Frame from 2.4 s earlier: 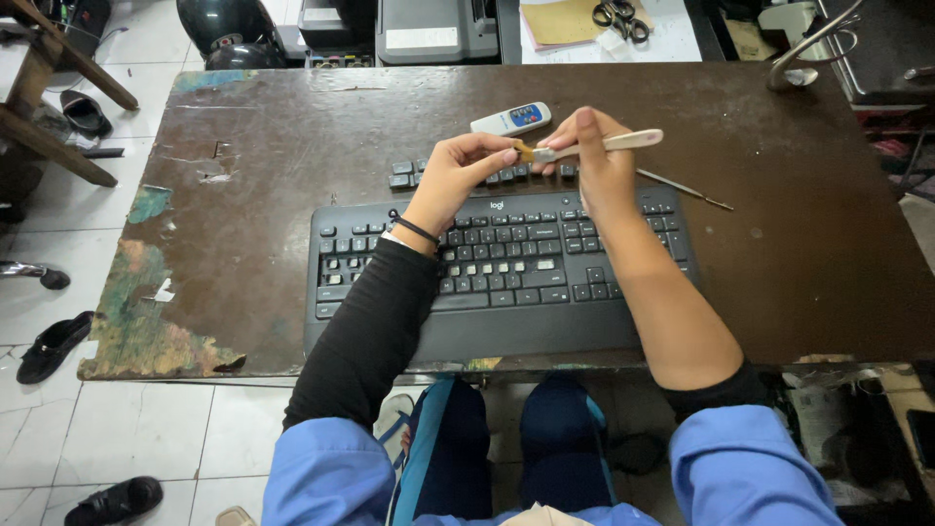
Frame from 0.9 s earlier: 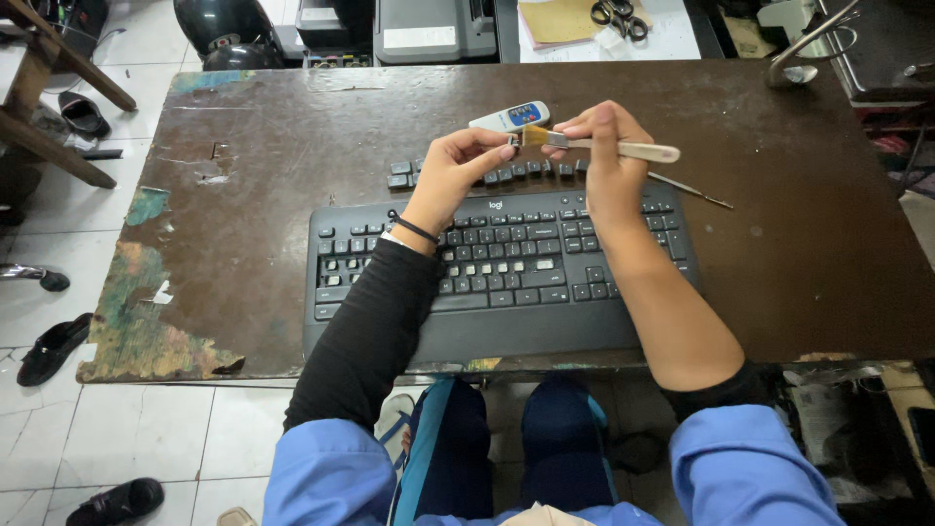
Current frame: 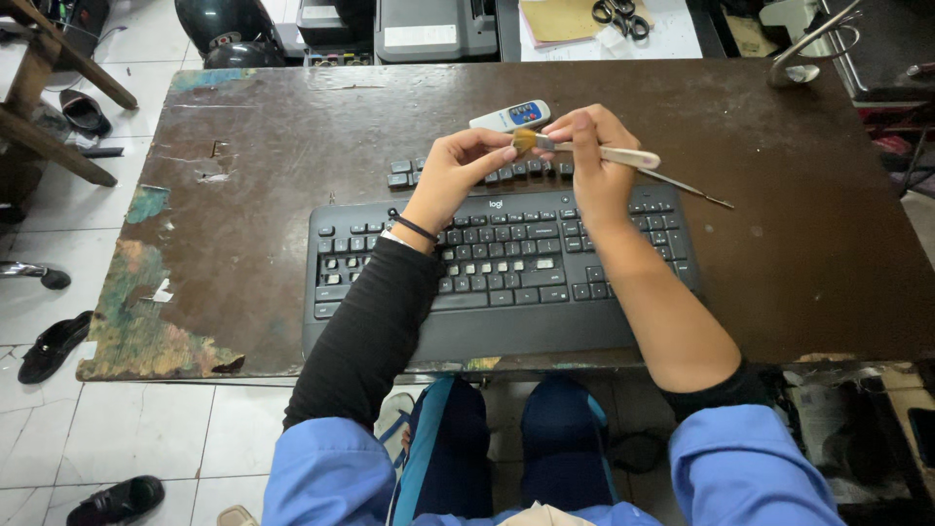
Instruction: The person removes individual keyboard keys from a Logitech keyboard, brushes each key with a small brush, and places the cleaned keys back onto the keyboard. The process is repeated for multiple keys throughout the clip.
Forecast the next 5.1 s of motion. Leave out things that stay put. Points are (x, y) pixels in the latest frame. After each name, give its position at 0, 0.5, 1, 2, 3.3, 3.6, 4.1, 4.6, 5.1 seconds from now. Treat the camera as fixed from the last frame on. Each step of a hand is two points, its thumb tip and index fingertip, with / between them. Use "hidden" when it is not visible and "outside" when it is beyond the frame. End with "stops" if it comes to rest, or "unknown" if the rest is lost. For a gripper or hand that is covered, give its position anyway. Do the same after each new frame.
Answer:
small brush with pale handle: (584, 149) (595, 137) (595, 140) (610, 155) (491, 242) (476, 256) (475, 260) (475, 263) (483, 260)
black keycap: (516, 143) (520, 152) (514, 135) (498, 129) hidden hidden hidden hidden hidden
left hand: (518, 151)/(516, 135) (521, 166)/(518, 151) (506, 144)/(516, 129) (500, 138)/(499, 127) (415, 243)/(422, 222) (461, 292)/(432, 245) (468, 299)/(432, 247) (471, 299)/(437, 252) (471, 300)/(438, 255)
right hand: (581, 111)/(556, 141) (593, 95)/(567, 135) (595, 110)/(565, 132) (605, 113)/(569, 112) (459, 243)/(453, 230) (451, 262)/(452, 251) (445, 260)/(452, 251) (452, 260)/(452, 251) (469, 263)/(452, 255)

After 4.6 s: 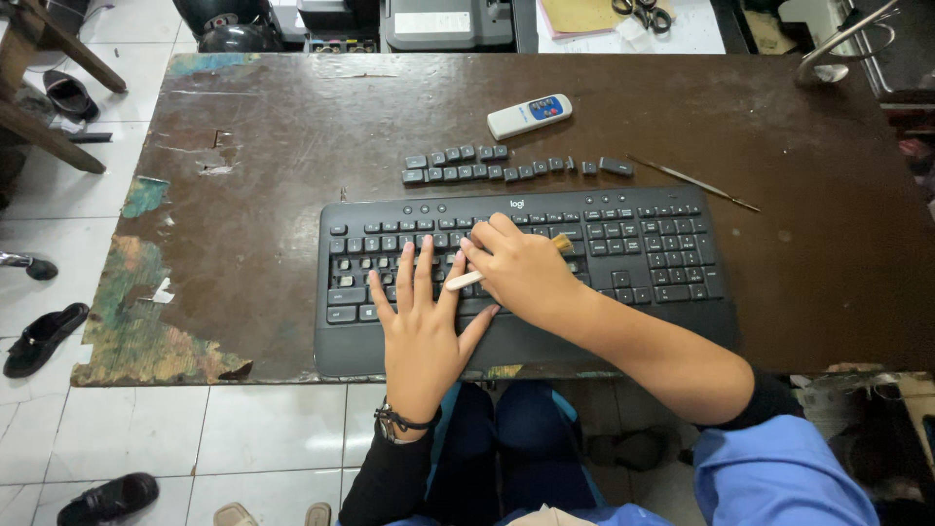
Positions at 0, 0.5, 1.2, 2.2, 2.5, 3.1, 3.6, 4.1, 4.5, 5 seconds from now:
small brush with pale handle: (500, 267) (508, 265) (598, 144) (589, 146) (591, 143) (588, 147) (597, 141) (611, 146) (587, 153) (618, 136)
black keycap: (500, 152) (500, 152) hidden (551, 136) (551, 134) (548, 140) (532, 144) (538, 137) (530, 145) (534, 129)
left hand: (497, 307)/(462, 257) (497, 308)/(462, 259) (502, 155)/(498, 142) (559, 154)/(557, 120) (555, 155)/(552, 118) (550, 157)/(556, 125) (540, 156)/(539, 128) (542, 155)/(541, 127) (538, 154)/(541, 124) (536, 149)/(537, 120)
right hand: (476, 264)/(475, 254) (493, 268)/(475, 259) (588, 138)/(566, 134) (549, 139)/(560, 133) (550, 139)/(559, 134) (557, 129)/(563, 147) (607, 119)/(578, 143) (623, 123)/(587, 142) (590, 130)/(565, 152) (633, 109)/(597, 133)

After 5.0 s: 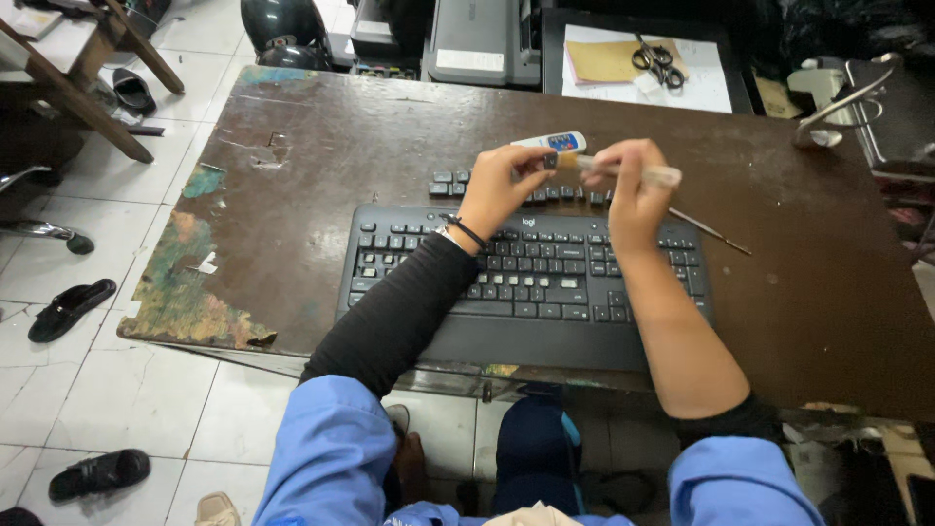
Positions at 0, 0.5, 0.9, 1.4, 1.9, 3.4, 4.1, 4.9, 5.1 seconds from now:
small brush with pale handle: (619, 169) (611, 166) (608, 172) (597, 172) (593, 182) (604, 171) (614, 168) (605, 177) (599, 169)
black keycap: (549, 159) (548, 161) (549, 167) (547, 164) (540, 163) (546, 160) (547, 161) (540, 147) (534, 147)
left hand: (550, 176)/(553, 151) (547, 176)/(552, 151) (551, 182)/(554, 157) (548, 177)/(551, 153) (547, 173)/(555, 149) (548, 179)/(553, 155) (548, 179)/(551, 156) (551, 160)/(547, 136) (542, 153)/(540, 146)
right hand: (632, 147)/(602, 166) (623, 143)/(596, 165) (607, 151)/(590, 169) (591, 152)/(578, 170) (577, 167)/(566, 179) (605, 148)/(585, 164) (610, 150)/(592, 163) (590, 168)/(579, 177) (572, 162)/(577, 162)

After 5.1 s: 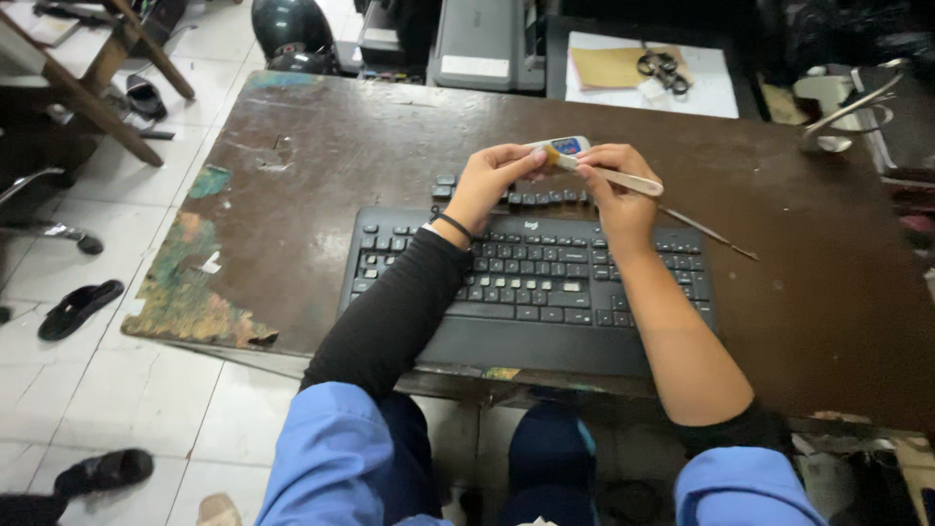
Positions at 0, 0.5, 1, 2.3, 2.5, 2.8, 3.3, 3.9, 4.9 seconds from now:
small brush with pale handle: (603, 172) (582, 194) (580, 196) (553, 226) (525, 244) (490, 251) (485, 251) (485, 262) (484, 209)
black keycap: (539, 150) (538, 155) (540, 149) (517, 219) (492, 233) (469, 240) hidden hidden hidden
left hand: (547, 157)/(545, 149) (538, 153)/(542, 156) (531, 152)/(547, 150) (519, 237)/(523, 202) (489, 251)/(497, 211) (458, 252)/(469, 220) (454, 269)/(445, 228) (478, 298)/(455, 263) (489, 305)/(458, 257)
right hand: (576, 165)/(581, 165) (547, 186)/(553, 168) (552, 191)/(553, 171) (524, 226)/(521, 206) (506, 248)/(497, 231) (481, 256)/(477, 240) (472, 261)/(467, 244) (473, 276)/(472, 262) (490, 224)/(482, 221)

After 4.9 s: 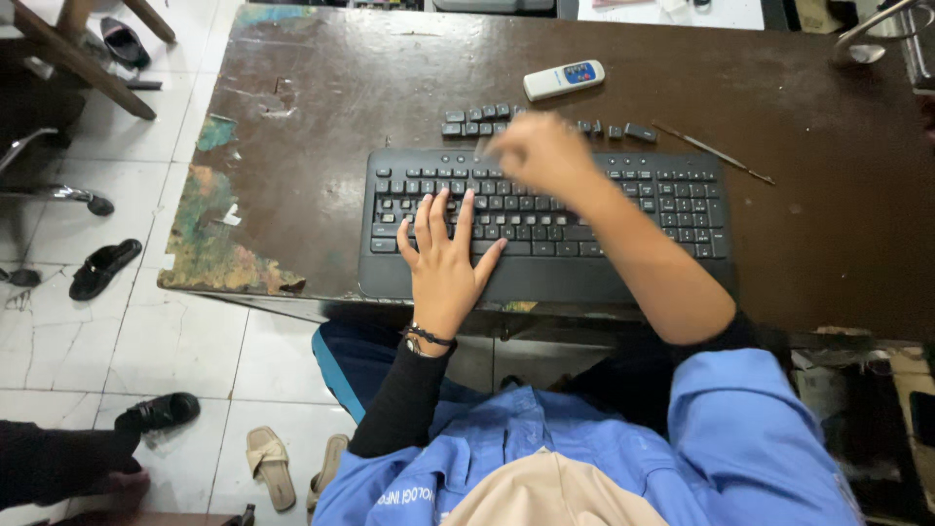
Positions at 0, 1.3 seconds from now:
small brush with pale handle: (494, 145) (608, 158)
black keycap: (519, 110) (560, 116)
left hand: (503, 241)/(471, 196) (554, 111)/(562, 91)
right hand: (500, 160)/(492, 157) (563, 130)/(563, 105)

